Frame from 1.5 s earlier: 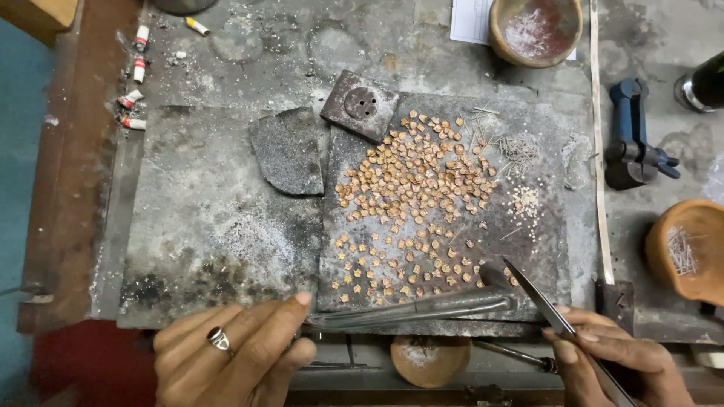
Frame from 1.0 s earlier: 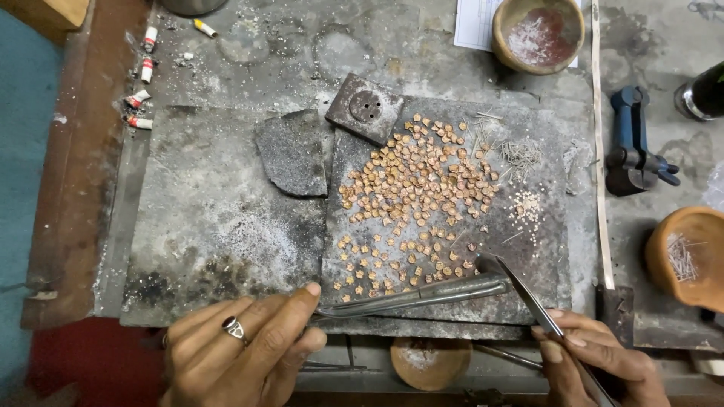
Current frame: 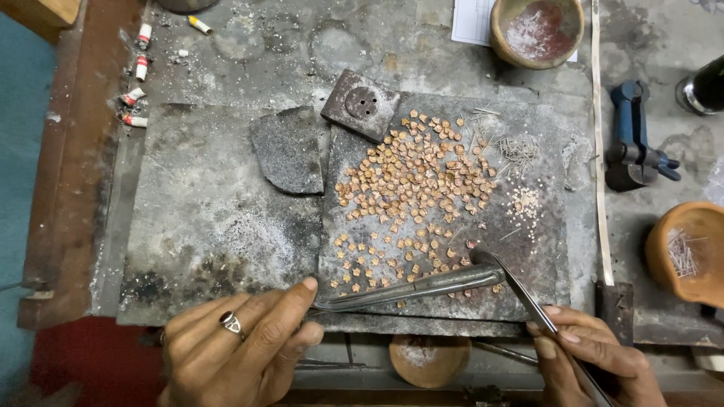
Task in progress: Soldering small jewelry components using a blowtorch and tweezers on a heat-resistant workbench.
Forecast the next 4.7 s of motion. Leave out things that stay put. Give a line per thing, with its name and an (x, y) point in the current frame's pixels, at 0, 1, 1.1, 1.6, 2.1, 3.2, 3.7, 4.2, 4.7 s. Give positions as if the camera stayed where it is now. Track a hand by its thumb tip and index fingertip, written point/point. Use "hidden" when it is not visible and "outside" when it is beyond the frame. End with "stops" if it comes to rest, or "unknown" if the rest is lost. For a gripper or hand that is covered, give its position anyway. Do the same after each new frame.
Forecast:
metal blowtorch: (412, 289) (401, 283) (389, 275) (366, 269) (371, 270) (409, 286) (412, 289) (422, 295) (425, 291)
long steel tweezers: (554, 333) (554, 333) (554, 333) (589, 370) (559, 397) (640, 224) (624, 310) stops
left hand: (314, 332)/(311, 288) (293, 327)/(288, 285) (276, 329)/(271, 281) (249, 327)/(238, 280) (261, 330)/(250, 279) (312, 333)/(307, 285) (319, 330)/(314, 283) (329, 335)/(323, 286) (330, 329)/(328, 286)
right hand: (545, 341)/(565, 340) (548, 341)/(563, 337) (548, 341)/(565, 336) (605, 396)/(617, 387) outside/(589, 406) (617, 209)/(645, 223) (598, 289)/(621, 299) (591, 290)/(614, 302) (590, 285)/(614, 300)

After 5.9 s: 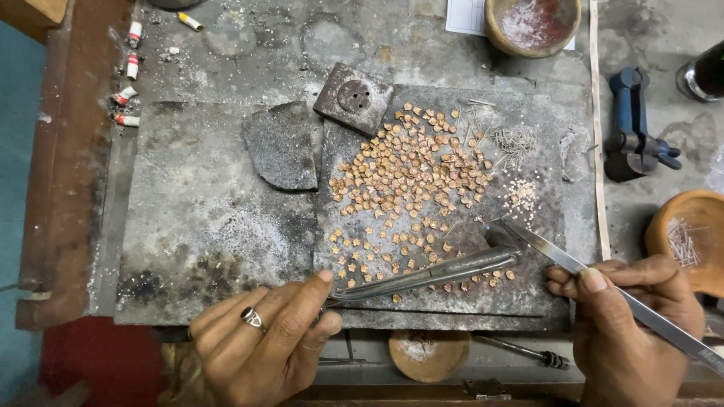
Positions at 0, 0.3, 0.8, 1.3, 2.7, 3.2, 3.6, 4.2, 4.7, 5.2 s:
metal blowtorch: (423, 278) (424, 278) (377, 258) (407, 280) (424, 274) (424, 275) (424, 274) (375, 259) stops
long steel tweezers: (617, 295) (616, 295) (607, 308) (607, 306) (610, 301) (603, 300) (601, 300) (607, 304) (619, 298) (610, 174)
left hand: (331, 320)/(328, 274) (331, 322)/(328, 276) (268, 319)/(258, 275) (310, 324)/(302, 282) (338, 315)/(331, 272) (340, 318)/(332, 275) (338, 315)/(331, 272) (267, 323)/(252, 275) (264, 322)/(249, 278) (271, 325)/(260, 280)
right hand: (589, 272)/(610, 281) (587, 272)/(609, 284) (583, 287)/(597, 293) (584, 284)/(599, 289) (590, 277)/(601, 288) (581, 279)/(595, 287) (579, 278)/(591, 288) (586, 283)/(597, 291) (595, 289)/(608, 289) (534, 190)/(564, 197)

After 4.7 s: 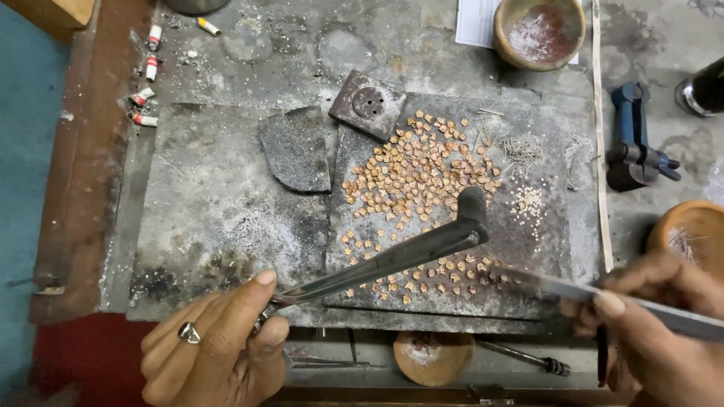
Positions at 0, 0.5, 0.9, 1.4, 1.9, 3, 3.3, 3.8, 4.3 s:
metal blowtorch: (385, 262) (387, 266) (401, 268) (410, 275) (394, 268) stops
long steel tweezers: (622, 304) (614, 183) (621, 270) (634, 287) (633, 295) (617, 311) (615, 317) (606, 327) (582, 330)
left hand: (279, 322)/(265, 279) (286, 324)/(275, 280) (300, 320)/(292, 275) (308, 321)/(301, 278) (292, 322)/(284, 278) stops
right hand: (598, 295)/(611, 295) (539, 198)/(569, 204) (566, 242)/(594, 256) (617, 269)/(641, 279) (598, 268)/(615, 286) (582, 289)/(606, 284) (582, 299)/(606, 296) (572, 315)/(589, 307) (545, 319)/(559, 305)

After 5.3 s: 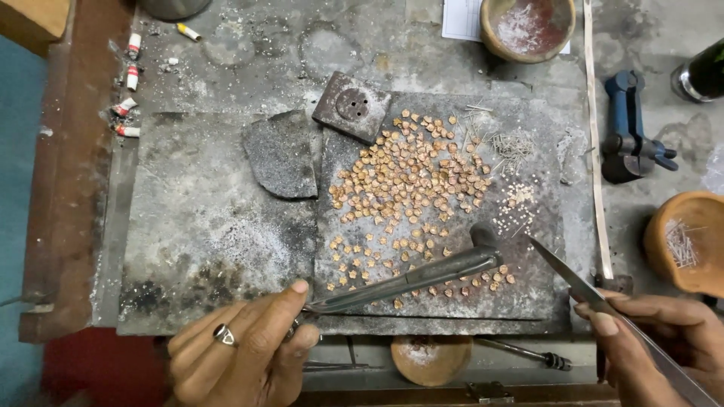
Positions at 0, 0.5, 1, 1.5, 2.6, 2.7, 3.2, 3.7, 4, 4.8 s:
metal blowtorch: (405, 284) (401, 280) (398, 281) (401, 279) (414, 281) (414, 279) (417, 280) (417, 281) (415, 283) (380, 306)
long steel tweezers: (617, 320) (647, 255) (650, 166) (642, 283) (616, 302) (615, 299) (613, 299) (613, 300) (613, 299) (604, 329)
left hand: (306, 331)/(302, 286) (303, 328)/(299, 285) (306, 327)/(301, 287) (309, 326)/(304, 285) (324, 325)/(321, 284) (324, 326)/(323, 282) (327, 328)/(326, 280) (328, 329)/(327, 280) (326, 327)/(326, 285) (268, 350)/(266, 297)
right hand: (600, 310)/(619, 308) (643, 254)/(647, 251) (595, 175)/(618, 186) (622, 272)/(639, 272) (586, 278)/(602, 282) (588, 279)/(604, 284) (589, 281)/(602, 284) (590, 281)/(601, 285) (590, 283)/(599, 284) (597, 328)/(608, 321)

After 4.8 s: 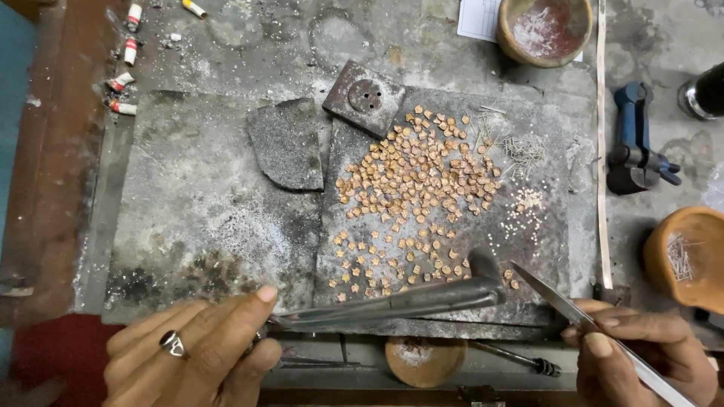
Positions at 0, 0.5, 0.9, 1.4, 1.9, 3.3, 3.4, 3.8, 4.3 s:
metal blowtorch: (391, 306) (415, 313) (416, 314) (417, 314) (416, 311) (416, 310) (416, 311) (412, 314) (383, 293)
long steel tweezers: (605, 338) (599, 329) (586, 333) stops
left hand: (274, 347)/(271, 291) (313, 349)/(306, 293) (319, 346)/(314, 293) (319, 347)/(314, 293) (320, 348)/(316, 293) (321, 348)/(316, 292) (322, 346)/(316, 292) (310, 341)/(306, 291) (263, 341)/(258, 283)
right hand: (598, 336)/(609, 330) (584, 320)/(600, 322) (567, 331)/(583, 326) (565, 329)/(577, 320) (566, 329)/(578, 318) (565, 334)/(575, 321) (566, 332)/(577, 321) (563, 333)/(574, 321) (565, 326)/(580, 315)

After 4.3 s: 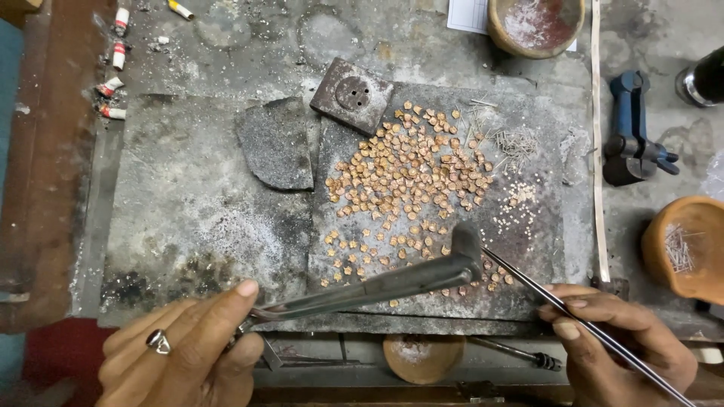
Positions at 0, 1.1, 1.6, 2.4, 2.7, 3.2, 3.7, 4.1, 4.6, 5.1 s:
metal blowtorch: (373, 292) (367, 275) (371, 280) (413, 300) (419, 303) (430, 298) stops
long steel tweezers: (586, 326) (640, 242) (625, 139) (634, 308) (620, 320) (614, 322) stops
left hand: (252, 342)/(248, 283) (250, 333)/(243, 280) (255, 340)/(251, 285) (305, 342)/(306, 294) (314, 344)/(315, 292) (326, 340)/(329, 292) (331, 339)/(330, 289) (331, 341)/(330, 290) (330, 344)/(330, 292) (329, 345)/(325, 294)
right hand: (562, 321)/(577, 309) (615, 238)/(635, 225) (596, 126)/(607, 129) (621, 289)/(630, 302) (601, 293)/(608, 308) (594, 298)/(608, 307) (590, 298)/(606, 310) (589, 295)/(609, 307) (595, 298)/(610, 310) (593, 299)/(613, 311)

